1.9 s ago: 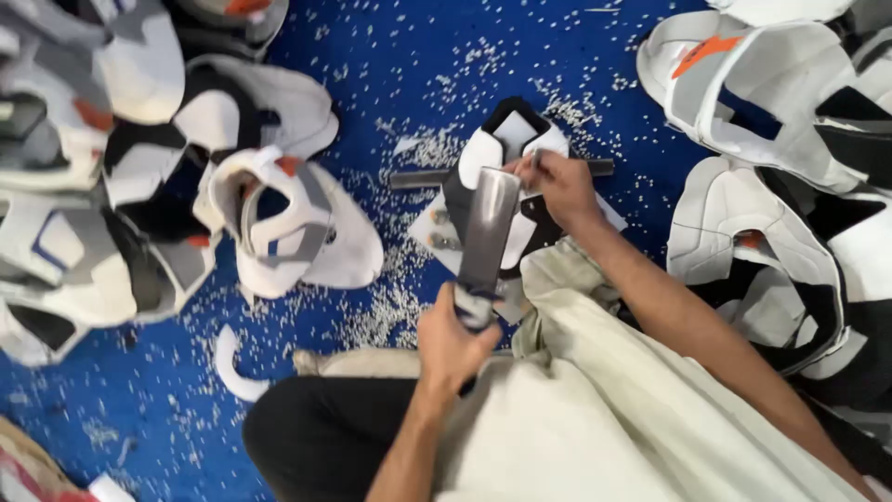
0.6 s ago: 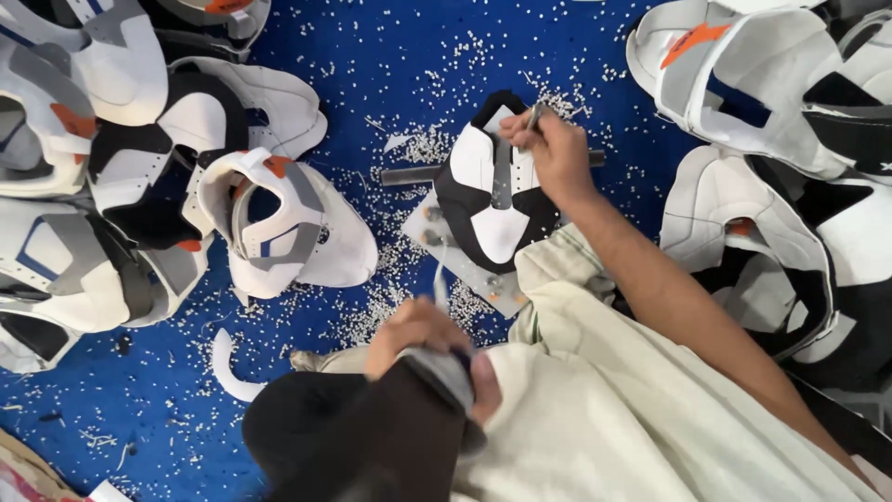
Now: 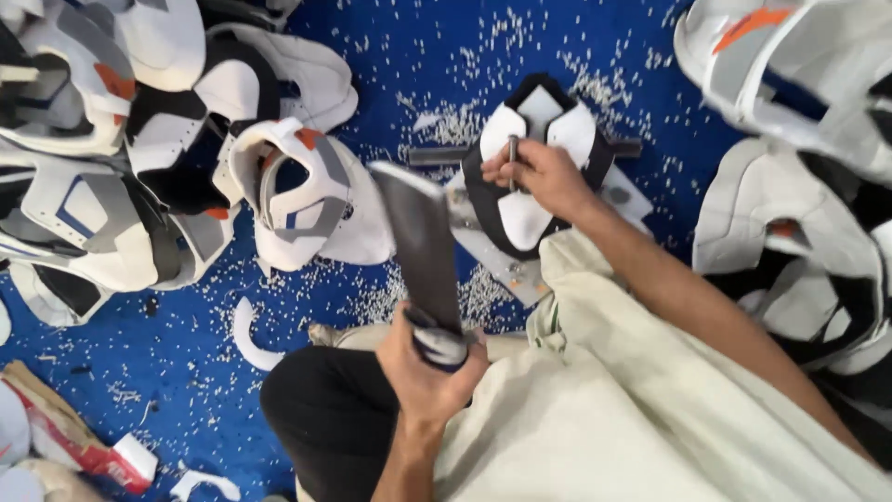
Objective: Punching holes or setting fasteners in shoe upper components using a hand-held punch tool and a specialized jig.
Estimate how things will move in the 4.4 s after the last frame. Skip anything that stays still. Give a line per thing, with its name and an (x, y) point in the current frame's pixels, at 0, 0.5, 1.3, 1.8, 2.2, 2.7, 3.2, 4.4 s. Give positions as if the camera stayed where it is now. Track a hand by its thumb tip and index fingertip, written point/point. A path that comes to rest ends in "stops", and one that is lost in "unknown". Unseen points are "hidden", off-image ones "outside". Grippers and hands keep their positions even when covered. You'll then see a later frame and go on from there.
flat metal striking bar with wrapped handle: (424, 265) (477, 238) (424, 345) (477, 235) (457, 290) (481, 204) (449, 330) (449, 330)
thin metal hole punch: (513, 159) (519, 166) (524, 130) (518, 144) (524, 118) (510, 123) (791, 83) hidden
white and grey shoe upper with blue stripes: (794, 67) (794, 67) (794, 67) (794, 67) (794, 67) (794, 67) (810, 52) (532, 155)
left hand: (477, 333)/(442, 321) (490, 310)/(465, 291) (482, 303)/(453, 295) (487, 281)/(461, 262) (489, 283)/(457, 268) (483, 261)/(457, 247) (477, 221)/(452, 207) (487, 237)/(508, 212)
right hand: (505, 160)/(499, 159) (509, 175)/(497, 164) (516, 135)/(509, 135) (519, 147)/(507, 140) (513, 123)/(510, 123) (512, 125)/(507, 114) (758, 81)/(788, 64) (587, 212)/(558, 180)

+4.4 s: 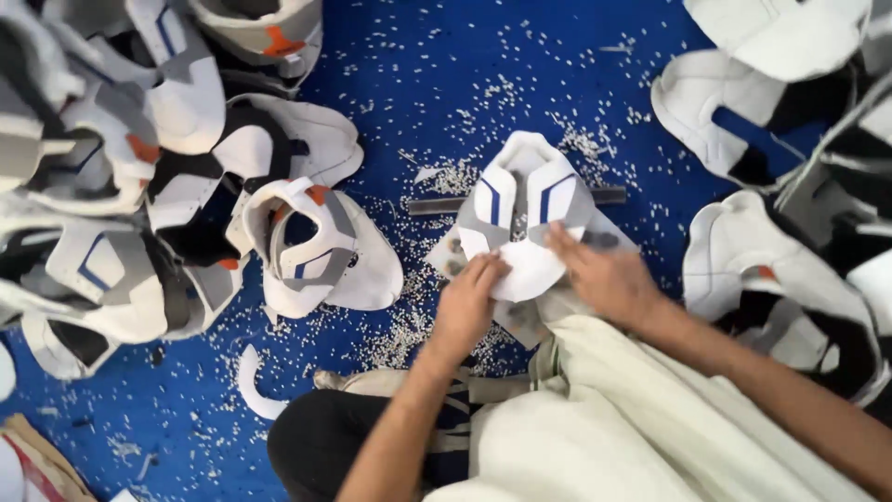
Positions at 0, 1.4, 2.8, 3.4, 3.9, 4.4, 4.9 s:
flat metal striking bar with wrapped handle: (457, 390) (457, 390) (455, 339) (436, 326) (472, 300) (456, 428) (486, 347)
thin metal hole punch: hidden hidden (557, 204) (534, 228) (567, 180) (536, 221) (533, 217)
white and grey shoe upper with blue stripes: (524, 216) (522, 190) (523, 216) stops
left hand: (485, 289)/(504, 266) (491, 233)/(498, 189) (487, 404)/(440, 342) (471, 416)/(411, 335) (495, 367)/(470, 348) (508, 371)/(484, 352) (511, 348)/(476, 329)
right hand: (579, 263)/(550, 234) (571, 223)/(576, 157) (544, 215)/(542, 211) (527, 234)/(525, 234) (557, 181)/(545, 187) (532, 224)/(516, 222) (528, 223)/(524, 223)

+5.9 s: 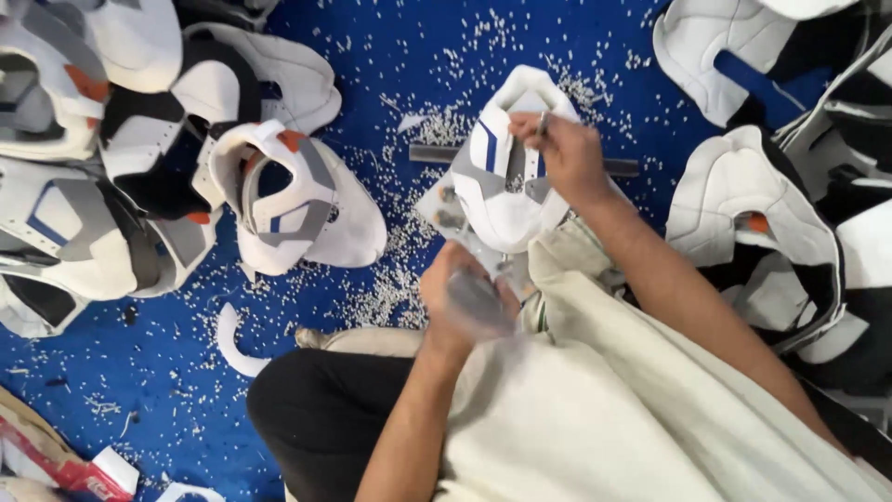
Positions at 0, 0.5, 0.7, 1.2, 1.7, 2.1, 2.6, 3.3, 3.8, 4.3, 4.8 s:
flat metal striking bar with wrapped handle: (477, 304) (373, 377) (496, 199) (398, 267) (456, 234) (335, 460) (403, 327) (471, 214) (465, 236) (314, 445) (424, 289)
thin metal hole punch: (541, 128) (545, 100) (528, 128) (496, 157) (495, 173) (496, 143) (500, 128) (499, 137) (498, 144) (504, 96) (672, 32)
left hand: (506, 286)/(471, 264) (494, 319)/(447, 291) (504, 261)/(474, 234) (462, 336)/(424, 318) (471, 311)/(443, 287) (455, 370)/(401, 354) (463, 319)/(422, 301) (472, 279)/(448, 269) (475, 273)/(448, 254) (458, 336)/(416, 338) (431, 359)/(393, 344)
right hand: (534, 127)/(527, 133) (537, 99)/(530, 109) (518, 130)/(514, 116) (487, 165)/(483, 167) (491, 178)/(488, 175) (487, 152)/(481, 155) (491, 131)/(486, 132) (497, 163)/(485, 146) (490, 143)/(482, 130) (500, 102)/(492, 107) (653, 33)/(643, 26)

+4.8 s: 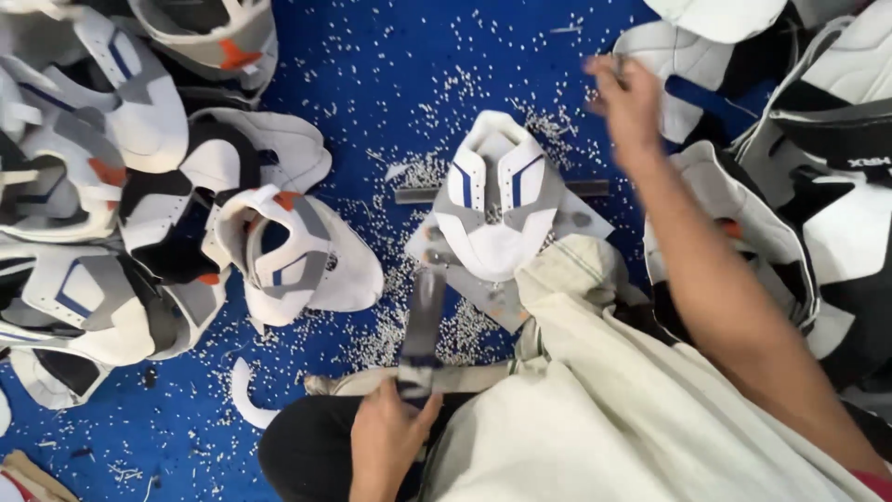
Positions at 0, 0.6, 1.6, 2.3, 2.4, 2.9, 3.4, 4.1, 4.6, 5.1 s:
flat metal striking bar with wrapped handle: (422, 328) hidden (416, 327) (433, 321) (434, 323) (405, 312) (459, 277) (479, 268) (474, 253) (471, 256)
thin metal hole punch: (617, 70) hidden hidden (522, 178) (513, 190) (508, 209) (527, 188) (519, 193) (522, 172) (531, 150)
white and grey shoe upper with blue stripes: (496, 195) (358, 70) hidden hidden hidden hidden hidden hidden hidden hidden
black and white shoe upper: (697, 84) (660, 82) (500, 200) stops
left hand: (435, 396)/(397, 385) (357, 108)/(336, 104) (476, 274)/(490, 249) (462, 367)/(426, 315) (464, 373)/(412, 332) (450, 369)/(395, 321) (483, 339)/(461, 326) (490, 327)/(464, 316) (492, 313)/(462, 305) (493, 316)/(465, 307)
right hand: (600, 73)/(591, 68) (649, 108)/(692, 44) (561, 261)/(524, 222) (514, 181)/(512, 186) (503, 197)/(500, 196) (504, 218)/(497, 214) (513, 196)/(504, 201) (519, 202)/(497, 196) (512, 179)/(498, 176) (521, 154)/(515, 162)

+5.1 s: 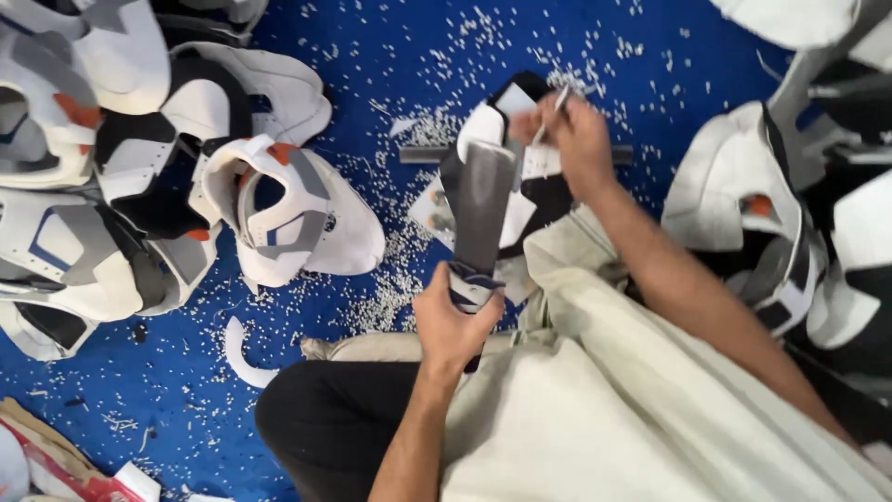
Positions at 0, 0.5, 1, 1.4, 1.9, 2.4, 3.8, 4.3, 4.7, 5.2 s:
flat metal striking bar with wrapped handle: (481, 226) (490, 224) (491, 211) (453, 296) (456, 280) (456, 289) (452, 251) (454, 253) (416, 388) (446, 300)
thin metal hole punch: (552, 113) (553, 114) (545, 131) (571, 106) (566, 112) (575, 104) (496, 158) (477, 181) (496, 129) (498, 128)
left hand: (500, 291)/(471, 280) (502, 287)/(472, 275) (506, 273)/(467, 249) (464, 350)/(420, 323) (468, 343)/(422, 310) (477, 374)/(422, 316) (472, 321)/(437, 300) (470, 303)/(442, 281) (465, 318)/(430, 311) (476, 287)/(445, 282)
right hand: (540, 116)/(534, 125) (543, 115)/(533, 129) (532, 128)/(522, 115) (568, 88)/(555, 101) (554, 107)/(541, 113) (575, 93)/(563, 101) (487, 163)/(475, 158) (490, 168)/(470, 164) (488, 132)/(483, 138) (493, 126)/(490, 135)

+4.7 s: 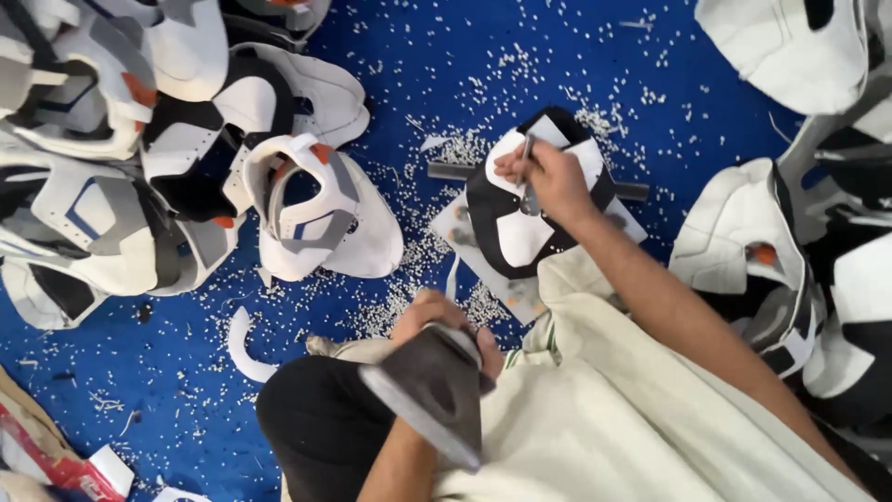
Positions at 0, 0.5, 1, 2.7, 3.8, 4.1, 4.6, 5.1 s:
flat metal striking bar with wrapped handle: (429, 390) (465, 309) (457, 313) (439, 290) (439, 290) (439, 290) (440, 299) (406, 417)
thin metal hole punch: (525, 156) (528, 155) (531, 140) (740, 160) (609, 203) (586, 210) (550, 179) (542, 202)
white and grey shoe upper with blue stripes: (787, 45) (787, 45) (787, 45) (634, 189) (541, 185) stops
left hand: (484, 327)/(452, 316) (496, 299)/(468, 291) (491, 289)/(464, 277) (574, 218)/(527, 140) (505, 255)/(525, 227) (521, 278)/(523, 245) (450, 359)/(412, 314) (493, 360)/(457, 331)
right hand: (518, 158)/(512, 163) (524, 153)/(520, 161) (523, 140)/(520, 146) (728, 172)/(702, 140) (583, 252)/(557, 210) (578, 217)/(562, 198) (537, 187)/(536, 187) (531, 209)/(520, 195)

